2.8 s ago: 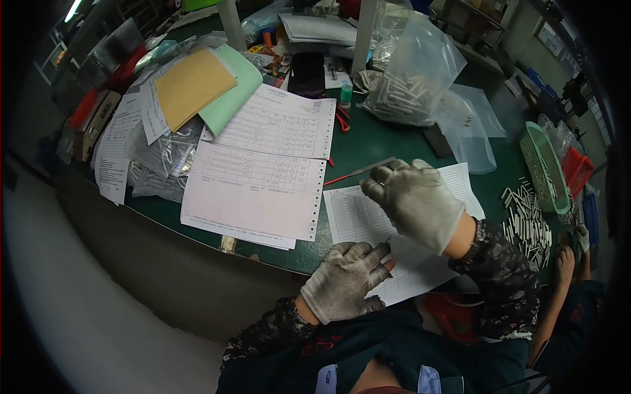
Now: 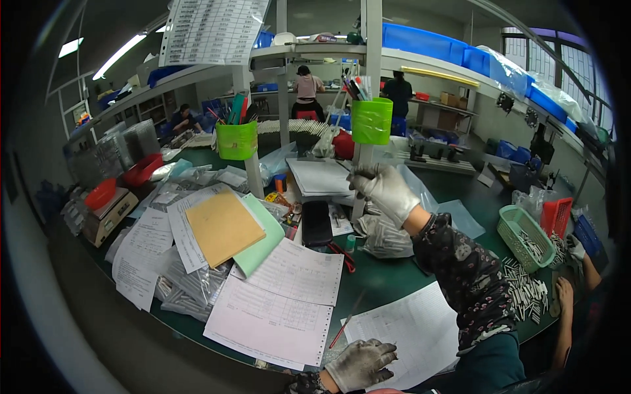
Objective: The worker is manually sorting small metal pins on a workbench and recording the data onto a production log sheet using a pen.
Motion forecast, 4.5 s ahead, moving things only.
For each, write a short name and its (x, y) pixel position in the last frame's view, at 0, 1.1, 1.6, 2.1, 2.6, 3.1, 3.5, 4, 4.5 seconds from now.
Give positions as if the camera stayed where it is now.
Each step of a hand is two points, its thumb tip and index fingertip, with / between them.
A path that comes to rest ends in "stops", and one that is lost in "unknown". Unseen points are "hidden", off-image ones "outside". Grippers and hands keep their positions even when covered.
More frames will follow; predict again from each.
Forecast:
pen with blue cap: hidden (362, 78) (403, 158) (428, 306) (478, 287) (423, 289) (427, 290) (425, 295) (429, 290)
left hand: (385, 378)/(390, 359) (388, 368)/(394, 350) (385, 375)/(390, 355) (385, 375)/(388, 352) (393, 384)/(388, 359) stops
right hand: (350, 184)/(346, 183) (349, 54)/(350, 50) (430, 100)/(416, 101) (424, 311)/(423, 300) (476, 276)/(464, 258) (426, 268)/(401, 284) (398, 294)/(397, 293) (396, 297)/(394, 294) (400, 301)/(400, 300)

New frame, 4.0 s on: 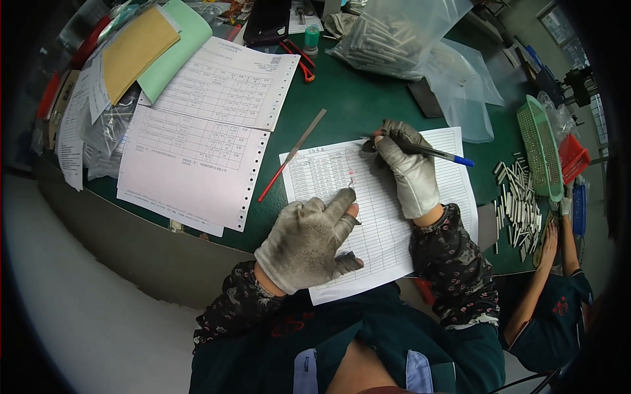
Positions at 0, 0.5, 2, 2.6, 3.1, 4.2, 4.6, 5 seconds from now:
right hand: (376, 138)/(374, 132) (381, 146)/(382, 144) (375, 159)/(385, 162) (373, 159)/(383, 162) (373, 160)/(384, 162) (376, 158)/(381, 161) stops

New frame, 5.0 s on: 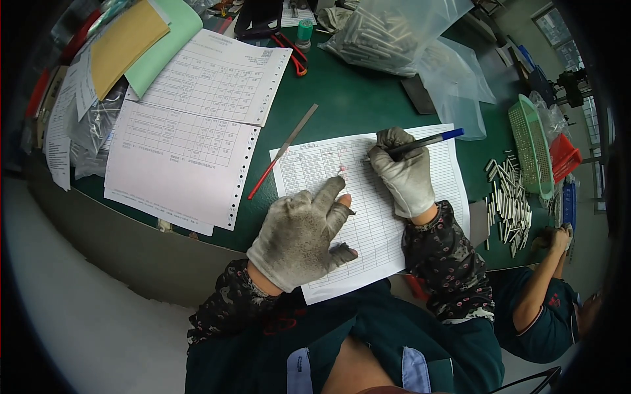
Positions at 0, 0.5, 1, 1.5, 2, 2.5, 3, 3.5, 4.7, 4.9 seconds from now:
pen with blue cap: (415, 145) (418, 144) (421, 143) (419, 144) (420, 143) (429, 139) (417, 141) (437, 153) (506, 187) outside
left hand: (352, 258)/(339, 208) (350, 258)/(340, 205) (352, 258)/(339, 204) (350, 258)/(340, 205) (351, 257)/(339, 204) (350, 257)/(339, 205) (350, 256)/(340, 205) (350, 254)/(341, 208) (320, 226)/(311, 201) (332, 227)/(326, 205)
right hand: (371, 151)/(376, 156) (375, 149)/(378, 153) (376, 147)/(380, 151) (376, 150)/(379, 153) (379, 147)/(381, 151) (383, 141)/(385, 143) (366, 144)/(371, 150) (392, 131)/(390, 127) unknown

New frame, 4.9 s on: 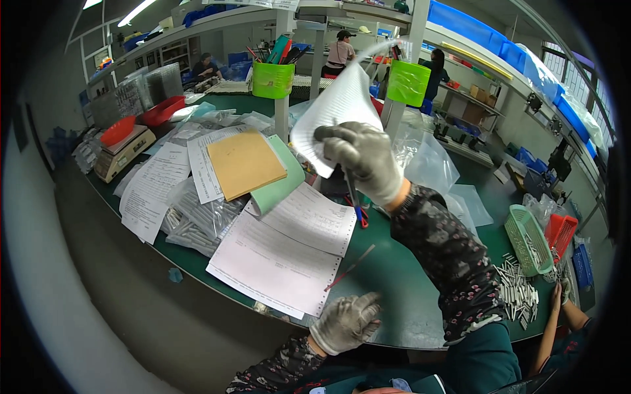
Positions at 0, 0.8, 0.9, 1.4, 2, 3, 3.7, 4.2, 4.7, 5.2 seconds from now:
white printed log sheet: (335, 116) (332, 130) (340, 132) stops
pen with blue cap: (350, 182) (351, 155) (350, 160) (362, 187) hidden hidden hidden hidden hidden hidden
brown sanding block: (482, 304) (482, 304) (482, 304) (482, 304) (482, 304) (482, 304) (482, 304) (475, 308) (483, 264) (475, 266)
left hand: (379, 323)/(375, 310) (380, 334)/(376, 319) (381, 333)/(375, 319) (375, 333)/(374, 318) (369, 323)/(367, 310) (370, 317)/(367, 305) (357, 314)/(357, 301) (364, 313)/(365, 305) (444, 324)/(458, 305) (482, 321)/(497, 284)
right hand: (332, 156)/(324, 151) (362, 140)/(353, 130) (361, 144)/(352, 133) (364, 172)/(358, 166) (362, 182)/(359, 178) (393, 113)/(391, 96) (466, 122)/(466, 117) (466, 321)/(481, 296) (495, 282)/(504, 265) (488, 305)/(499, 290)

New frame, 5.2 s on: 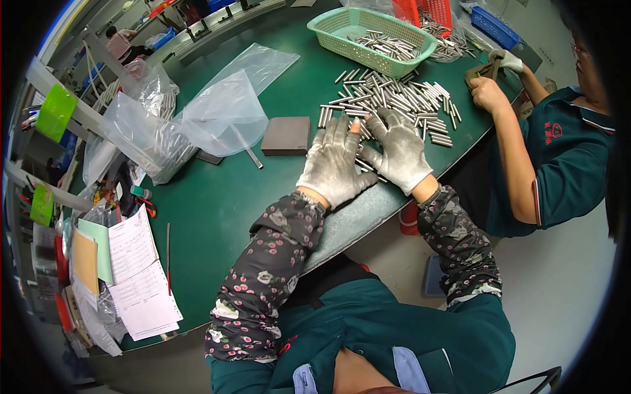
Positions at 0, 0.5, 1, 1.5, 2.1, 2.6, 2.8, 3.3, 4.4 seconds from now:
bunch of metal pins: (362, 143) (340, 175) (266, 221) (263, 224) (264, 223) (264, 224) stops
single metal pin: hidden (392, 163) (392, 163) (371, 186) (309, 207) (327, 228) (314, 216) hidden hidden
left hand: (372, 175)/(354, 120) (340, 206)/(332, 160) (259, 255)/(248, 219) (289, 256)/(280, 216) (288, 255)/(283, 227) (290, 258)/(270, 230) (292, 261)/(272, 231) (284, 270)/(274, 243) (279, 265)/(274, 249)
right hand: (363, 151)/(368, 122) (343, 193)/(342, 158) (266, 247)/(254, 213) (364, 206)/(360, 195) (309, 219)/(305, 214) (328, 239)/(324, 235) (315, 233)/(313, 228) (303, 233)/(286, 218) (300, 232)/(284, 218)

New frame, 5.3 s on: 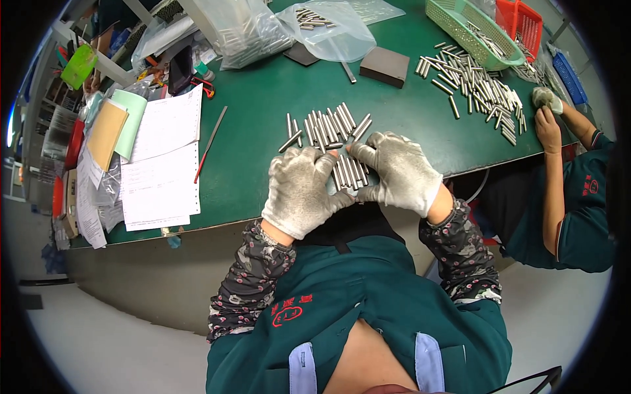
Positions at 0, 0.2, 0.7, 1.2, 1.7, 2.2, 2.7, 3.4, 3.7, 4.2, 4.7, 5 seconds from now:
single metal pin: hidden hidden hidden hidden hidden hidden hidden hidden hidden (302, 168) (314, 172) (320, 170)
left hand: (346, 194)/(333, 156) (347, 194)/(337, 156) (347, 191)/(337, 155) (338, 194)/(344, 163) (332, 172)/(333, 152) (330, 183)/(331, 156) (312, 173)/(323, 162) (346, 194)/(335, 158) (339, 193)/(329, 157) (293, 176)/(291, 162) (307, 178)/(299, 172) (314, 179)/(304, 177)
right hand: (359, 195)/(354, 149) (356, 193)/(355, 151) (359, 190)/(354, 154) (371, 182)/(368, 151) (369, 198)/(357, 164) (354, 190)/(347, 147) (362, 190)/(354, 147) (359, 192)/(353, 152) (366, 174)/(362, 144) (378, 152)/(375, 144) unknown

